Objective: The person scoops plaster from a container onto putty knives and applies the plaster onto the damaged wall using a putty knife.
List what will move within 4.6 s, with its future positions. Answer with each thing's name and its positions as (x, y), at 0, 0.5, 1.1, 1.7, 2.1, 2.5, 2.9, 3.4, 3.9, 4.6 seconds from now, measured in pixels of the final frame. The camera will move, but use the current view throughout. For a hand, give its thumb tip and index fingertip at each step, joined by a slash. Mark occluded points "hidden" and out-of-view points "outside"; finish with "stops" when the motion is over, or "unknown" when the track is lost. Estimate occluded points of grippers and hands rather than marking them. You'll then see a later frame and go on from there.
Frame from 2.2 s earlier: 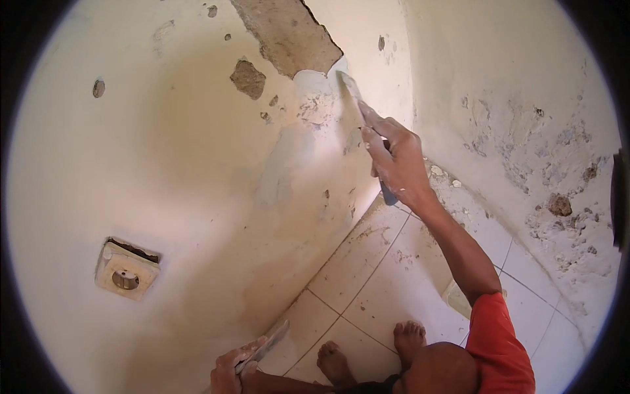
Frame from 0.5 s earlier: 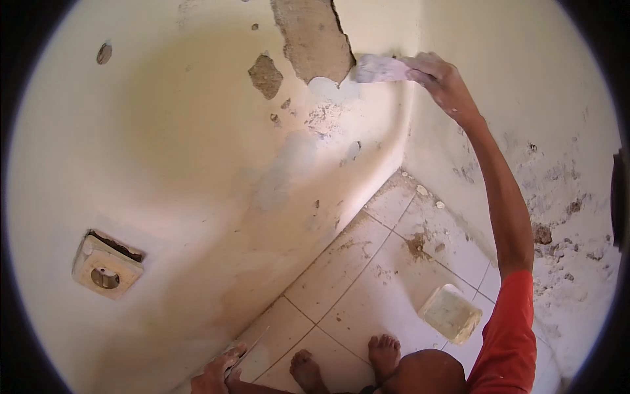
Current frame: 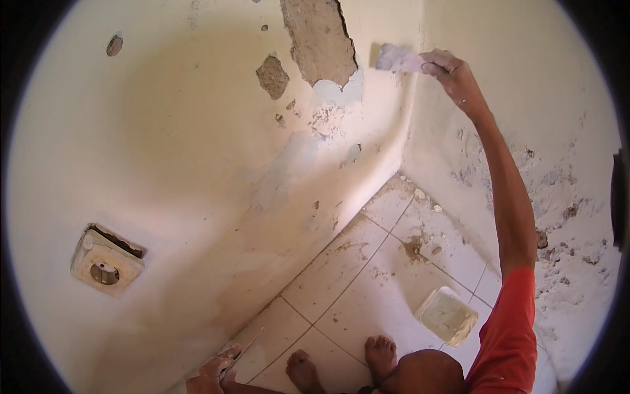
putty knife with dark handle: (413, 61) (412, 65) (414, 71) (495, 304) (458, 297) (429, 283) (412, 315) (394, 318) (387, 316) (420, 315)
wide green-stained scraper blade: hidden hidden (249, 343) (334, 322) (397, 284) (362, 282) (367, 282) (366, 281) (365, 281) (357, 277)
plastic plaster container: (446, 316) (446, 316) (446, 316) (446, 316) (417, 308) (388, 313) (381, 317) (377, 317) (377, 317) (388, 330)
right hand: (424, 65)/(421, 59) (422, 65)/(420, 60) (428, 77)/(425, 70) (488, 313)/(491, 306) (455, 300)/(453, 293) (433, 291)/(433, 292) (414, 313)/(411, 308) (392, 321)/(389, 315) (382, 319)/(378, 311) (418, 312)/(415, 304)

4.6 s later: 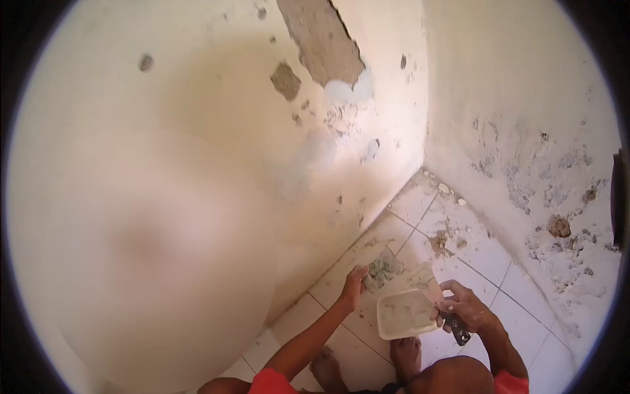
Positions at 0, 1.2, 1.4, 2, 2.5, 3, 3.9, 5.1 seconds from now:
putty knife with dark handle: (441, 303) (341, 128) (319, 122) (288, 121) (316, 174) (304, 123) (366, 138) (420, 98)
wide green-stained scraper blade: (382, 270) (299, 317) (289, 322) (285, 322) (292, 319) (293, 322) (293, 320) (294, 315)
left hand: (366, 266)/(369, 268) (280, 301)/(280, 300) (271, 303)/(265, 304) (270, 307)/(266, 305) (275, 304)/(275, 299) (280, 306)/(269, 305) (281, 304)/(270, 302) (282, 299)/(274, 293)
right hand: (439, 300)/(436, 293) (340, 123)/(347, 94) (308, 123)/(319, 112) (269, 129)/(291, 129) (301, 182)/(323, 134) (295, 112)/(311, 128) (364, 139)/(358, 114) (425, 92)/(407, 76)

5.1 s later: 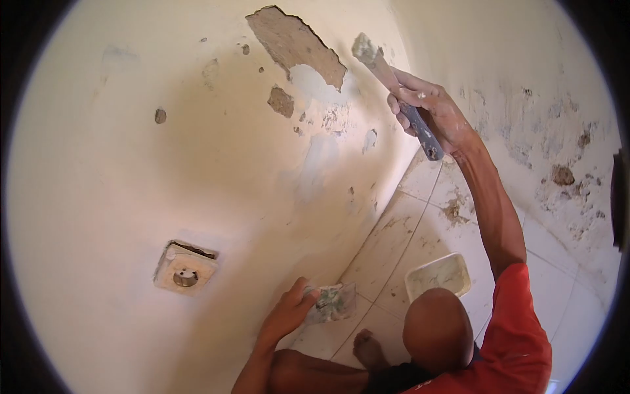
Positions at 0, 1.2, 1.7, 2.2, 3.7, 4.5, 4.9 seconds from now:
putty knife with dark handle: (398, 94) (375, 53) (364, 50) (379, 71) (433, 204) (463, 266) (458, 278)
wide green-stained scraper blade: (330, 303) (333, 310) (335, 309) (330, 313) (340, 308) (408, 253) (407, 254)
plastic plaster container: (437, 277) (437, 277) (437, 277) (437, 277) (437, 277) (429, 285) (425, 287)
left hand: (316, 292)/(309, 288) (320, 301)/(312, 302) (321, 299)/(313, 301) (317, 304)/(308, 306) (321, 294)/(310, 284) (394, 256)/(399, 256) (392, 261)/(397, 263)
right hand: (400, 89)/(382, 75) (381, 50)/(390, 45) (375, 46)/(387, 44) (387, 70)/(395, 70) (428, 207)/(428, 198) (464, 270)/(464, 272) (460, 283)/(459, 284)

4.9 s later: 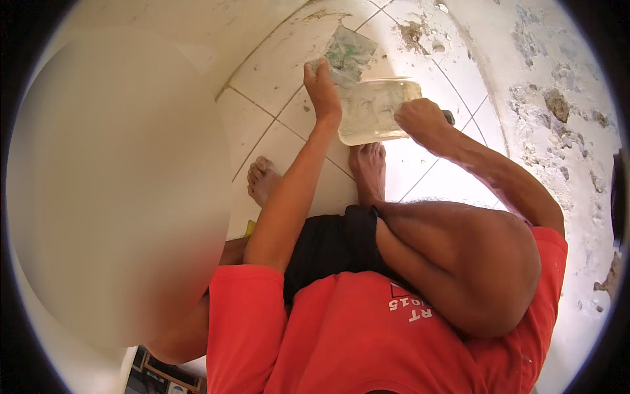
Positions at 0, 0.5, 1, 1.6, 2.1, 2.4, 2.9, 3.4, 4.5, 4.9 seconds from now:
putty knife with dark handle: (413, 116) (409, 120) (409, 119) (386, 117) (419, 101) (475, 73) hidden hidden hidden hidden
wide green-stained scraper blade: (348, 55) (348, 55) (348, 55) (345, 57) (337, 39) (327, 57) (301, 58) (86, 209) (131, 173) (157, 145)
plastic plaster container: (379, 111) (379, 113) (381, 112) (382, 111) (383, 93) (386, 106) stops
left hand: (321, 59)/(327, 65) (322, 59)/(329, 65) (321, 57)/(329, 62) (320, 61)/(327, 59) (313, 52)/(325, 51) (308, 55)/(310, 56) (256, 57)/(241, 55) (49, 251)/(59, 235) (75, 197)/(78, 183) (105, 158)/(96, 151)
right hand: (415, 125)/(412, 125) (409, 126)/(409, 127) (410, 120)/(412, 121) (379, 119)/(381, 120) (419, 118)/(412, 117) (489, 73)/(457, 49) unknown

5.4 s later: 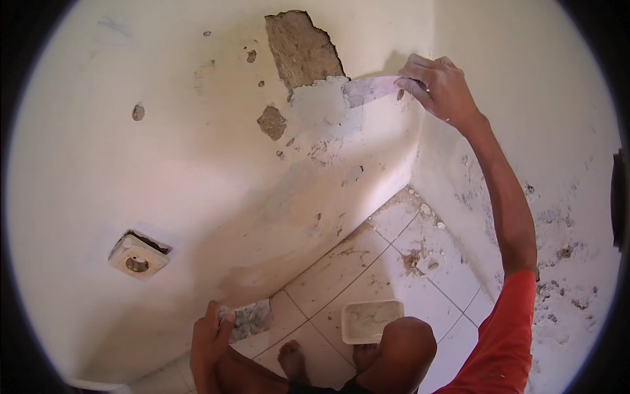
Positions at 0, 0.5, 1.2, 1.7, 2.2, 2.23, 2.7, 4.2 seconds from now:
putty knife with dark handle: (389, 87) (403, 87) (392, 74) (379, 62) (407, 73) (403, 74) (386, 67) (380, 108)
wide green-stained scraper blade: (246, 320) (249, 325) (241, 334) (240, 334) (234, 337) (235, 337) (239, 333) (247, 329)
left hand: (231, 315)/(224, 311) (232, 321)/(224, 318) (223, 331)/(216, 328) (221, 331)/(215, 327) (217, 334)/(211, 330) (218, 334)/(211, 329) (222, 332)/(215, 326) (229, 326)/(222, 323)
right hand: (403, 82)/(407, 76) (418, 86)/(425, 84) (411, 70)/(420, 70) (392, 56)/(398, 55) (424, 70)/(432, 69) (422, 71)/(429, 71) (401, 63)/(407, 59) (392, 110)/(397, 113)

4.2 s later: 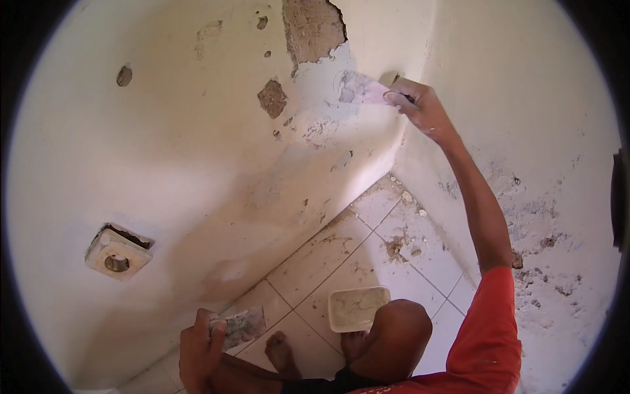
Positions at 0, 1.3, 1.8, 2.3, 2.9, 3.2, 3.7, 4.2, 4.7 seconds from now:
putty knife with dark handle: (378, 93) (370, 163) (374, 141) (338, 171) (331, 180) (334, 207) (279, 169) (270, 216) (271, 232)
wide green-stained scraper blade: (240, 326) (238, 333) (243, 330) (240, 330) (238, 332) (239, 330) (238, 330) (234, 331) (234, 337)
right hand: (391, 96)/(394, 99) (372, 163)/(367, 174) (371, 146)/(385, 116) (344, 191)/(345, 156) (345, 196)/(338, 161) (339, 212)/(331, 178) (274, 186)/(283, 138) (266, 224)/(278, 176) (268, 235)/(270, 187)

